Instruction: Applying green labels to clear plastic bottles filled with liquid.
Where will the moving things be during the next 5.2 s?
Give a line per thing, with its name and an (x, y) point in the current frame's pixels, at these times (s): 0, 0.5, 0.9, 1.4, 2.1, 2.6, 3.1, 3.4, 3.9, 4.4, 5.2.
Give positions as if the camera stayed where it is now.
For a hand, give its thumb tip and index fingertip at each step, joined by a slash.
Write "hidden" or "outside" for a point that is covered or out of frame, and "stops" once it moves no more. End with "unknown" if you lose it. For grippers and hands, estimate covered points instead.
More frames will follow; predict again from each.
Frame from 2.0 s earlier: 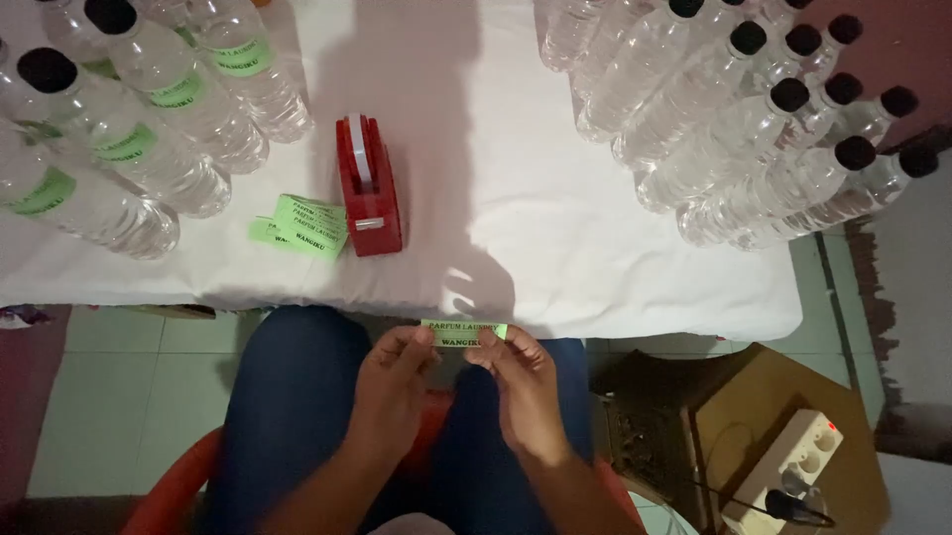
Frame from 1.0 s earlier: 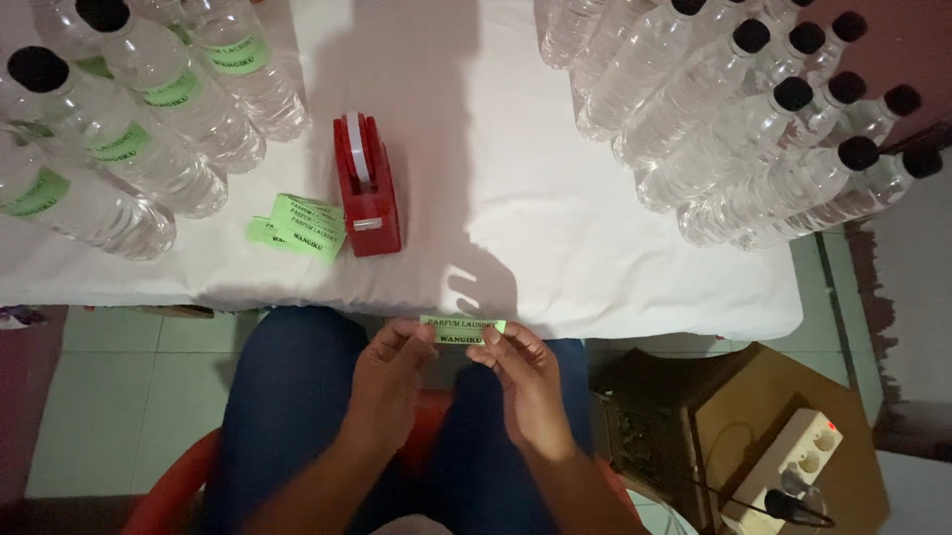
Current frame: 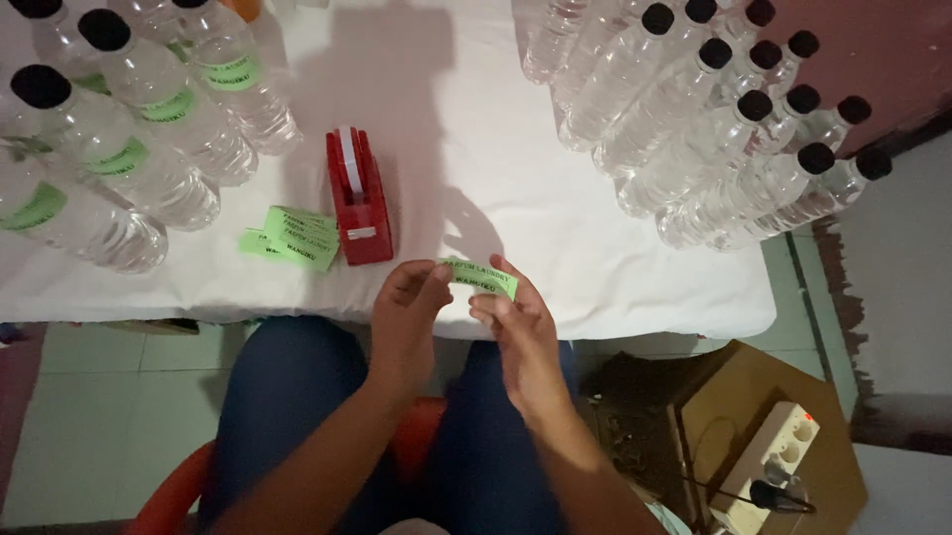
green paper label: (479, 278) (483, 261) (464, 256) (442, 256) (449, 271) (446, 279) (442, 283) (439, 285) (438, 285) (445, 281) (464, 272)
clear bottle with black cap: (689, 160) (689, 160) (689, 160) (689, 160) (684, 166) (599, 194) (465, 211) stops
left hand: (443, 270)/(439, 270) (446, 256)/(445, 257) (431, 250)/(431, 250) (418, 241)/(415, 241) (429, 251)/(433, 246) (431, 256)/(426, 252) (426, 255)/(424, 254) (427, 256)/(425, 256) (426, 256)/(423, 255) (423, 256)/(420, 252) (423, 264)/(426, 260)
right hand: (500, 297)/(497, 261) (469, 255)/(466, 268) (455, 258)/(453, 262) (568, 244)/(577, 227) (723, 122)/(757, 105) (629, 150)/(661, 123) (465, 172)/(498, 151) (453, 171)/(472, 128) (454, 167)/(468, 149) (469, 203)/(522, 127) (477, 306)/(497, 250)

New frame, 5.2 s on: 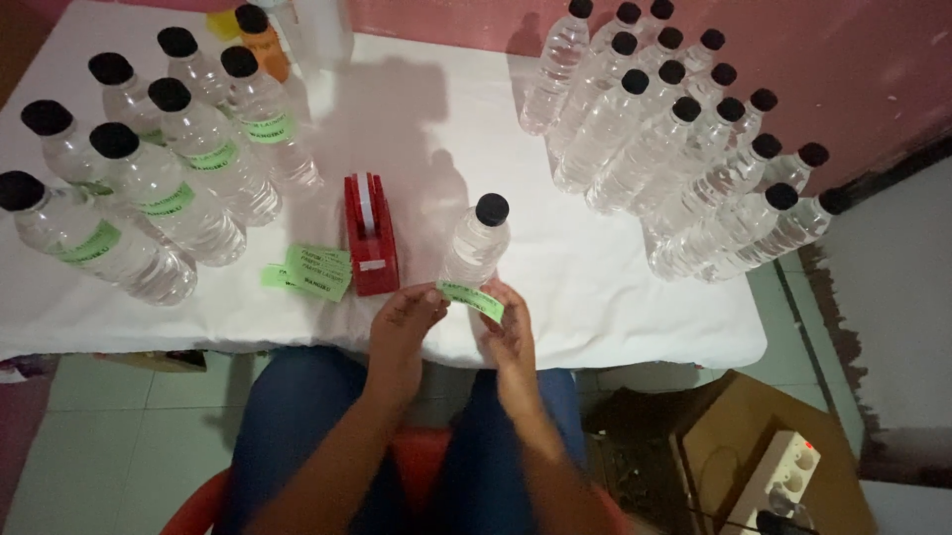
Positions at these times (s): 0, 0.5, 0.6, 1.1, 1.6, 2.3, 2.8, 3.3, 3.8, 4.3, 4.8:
green paper label: (472, 299) (509, 322) (518, 319) (501, 313) (479, 275) (481, 270) (480, 268) (480, 268) (485, 270) stops
left hand: (434, 291)/(437, 289) (452, 320)/(424, 271) (440, 317)/(413, 269) (437, 276)/(440, 280) (430, 234)/(433, 236) (439, 224)/(441, 226) (445, 223)/(448, 224) (446, 223)/(449, 219) (450, 214)/(446, 204) (448, 222)/(454, 217) (447, 213)/(456, 223)
right hand: (484, 330)/(502, 279) (490, 315)/(497, 320) (501, 313)/(507, 318) (485, 308)/(495, 324) (468, 274)/(480, 285) (471, 268)/(482, 276) (471, 266)/(482, 277) (473, 267)/(485, 279) (476, 265)/(488, 277) stops

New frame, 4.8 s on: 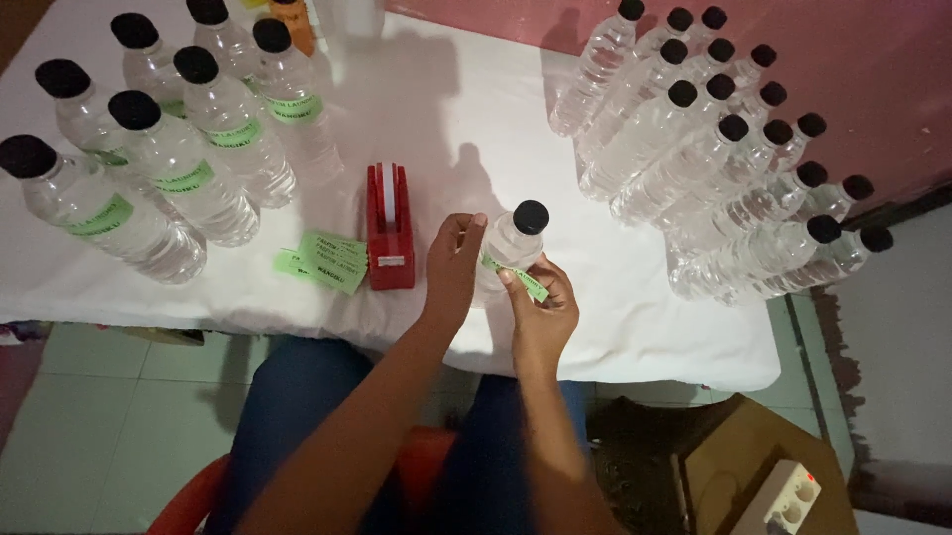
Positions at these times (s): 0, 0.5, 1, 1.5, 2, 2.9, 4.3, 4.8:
green paper label: (515, 276) (517, 278) (511, 278) (505, 276) (493, 275) (487, 277) stops
clear bottle with black cap: (507, 254) (506, 257) (500, 258) (499, 258) (495, 261) (494, 265) stops
left hand: (476, 218)/(483, 228) (473, 238)/(479, 230) (523, 287)/(499, 233) (521, 281)/(486, 223) (513, 293)/(487, 227) (517, 290)/(492, 215) (496, 295)/(478, 194) (497, 296)/(480, 194)
right hand: (500, 276)/(518, 290) (503, 277)/(522, 283) (499, 278)/(526, 281) (498, 280)/(523, 281) (504, 282)/(523, 280) (512, 278)/(522, 273) (514, 274)/(537, 277) (515, 276)/(521, 267)

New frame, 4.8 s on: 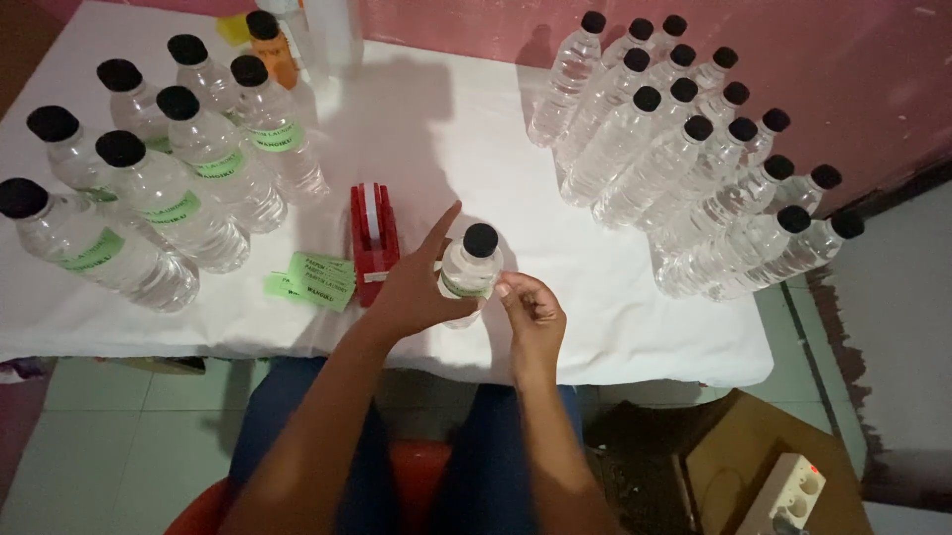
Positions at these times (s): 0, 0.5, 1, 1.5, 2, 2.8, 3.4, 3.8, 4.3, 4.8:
green paper label: (464, 288) (465, 290) (460, 287) (458, 283) (457, 280) (477, 272) (479, 275) (474, 290) hidden hidden
clear bottle with black cap: (467, 275) (470, 277) (467, 272) (464, 268) (460, 267) (480, 262) (483, 261) (477, 273) (478, 279) (473, 283)
left hand: (479, 305)/(457, 207) (482, 307)/(465, 213) (489, 306)/(465, 219) (482, 300)/(459, 222) (488, 292)/(456, 214) (508, 285)/(480, 211) (509, 283)/(482, 222) (512, 288)/(472, 234) (495, 310)/(468, 241) (495, 315)/(462, 235)
right hand: (498, 284)/(504, 275) (502, 285)/(504, 280) (489, 281)/(495, 276) (496, 276)/(495, 266) (490, 272)/(483, 242) (512, 265)/(495, 240) (511, 266)/(503, 242) (517, 268)/(495, 245) (533, 282)/(493, 248) (532, 292)/(486, 257)

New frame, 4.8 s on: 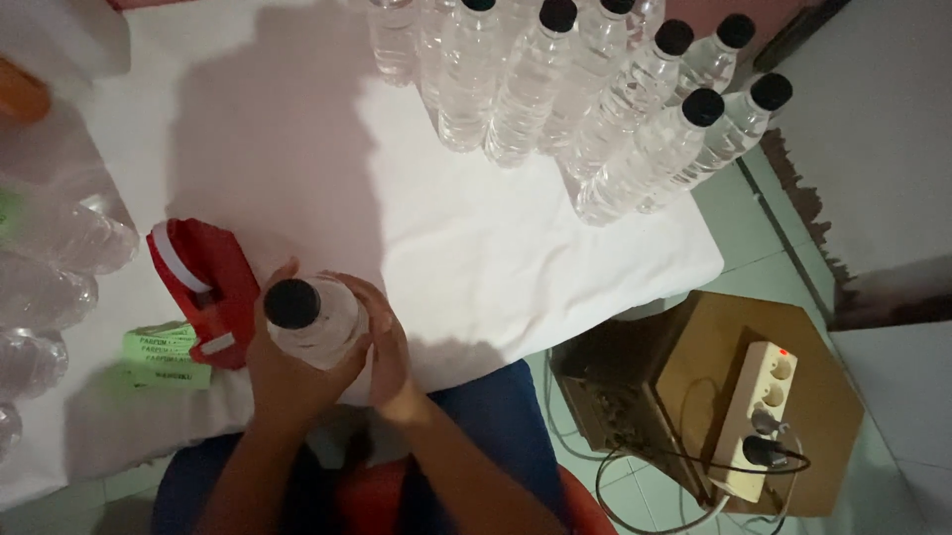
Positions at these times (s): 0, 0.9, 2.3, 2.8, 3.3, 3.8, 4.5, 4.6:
clear bottle with black cap: (321, 324) (320, 325) (334, 320) (341, 313) (346, 305) (328, 316) (338, 313) (336, 318)
left hand: (373, 343)/(289, 265) (356, 362)/(276, 284) (295, 356)/(274, 272) unknown
right hand: (393, 316)/(332, 280) (387, 326)/(368, 269) (335, 361)/(365, 294) (317, 369)/(357, 290) (327, 367)/(366, 289) (340, 356)/(357, 295) (338, 359)/(358, 287) (337, 361)/(357, 287)

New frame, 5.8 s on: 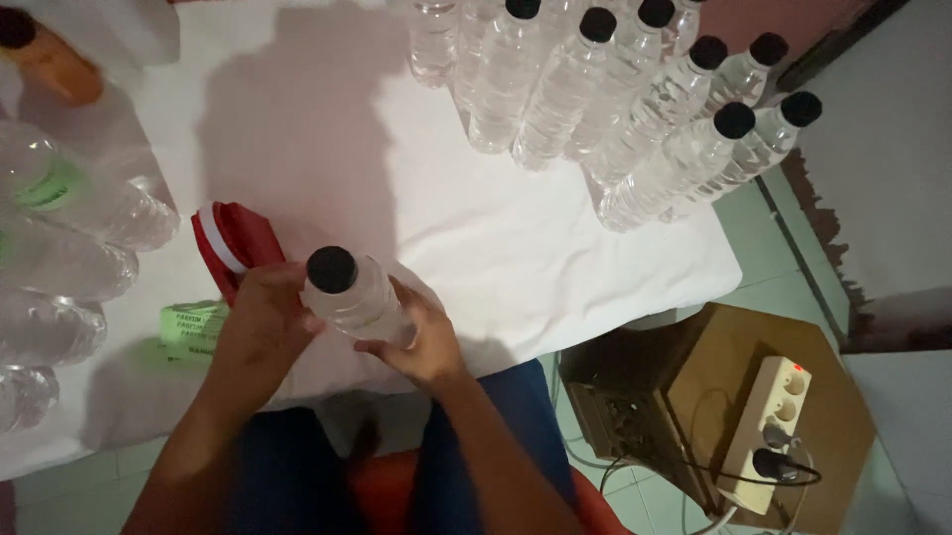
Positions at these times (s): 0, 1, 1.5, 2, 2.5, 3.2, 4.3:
left hand: (306, 309)/(290, 272) (345, 333)/(299, 275) (348, 332)/(306, 277) (352, 331)/(311, 272) (349, 334)/(305, 274) (352, 331)/(308, 272) (342, 321)/(316, 285)
right hand: (356, 349)/(385, 277) (581, 223)/(603, 180) (716, 125)/(713, 106) (708, 111)/(717, 56) (670, 71)/(672, 34) (468, 215)/(462, 158) (359, 319)/(371, 257)

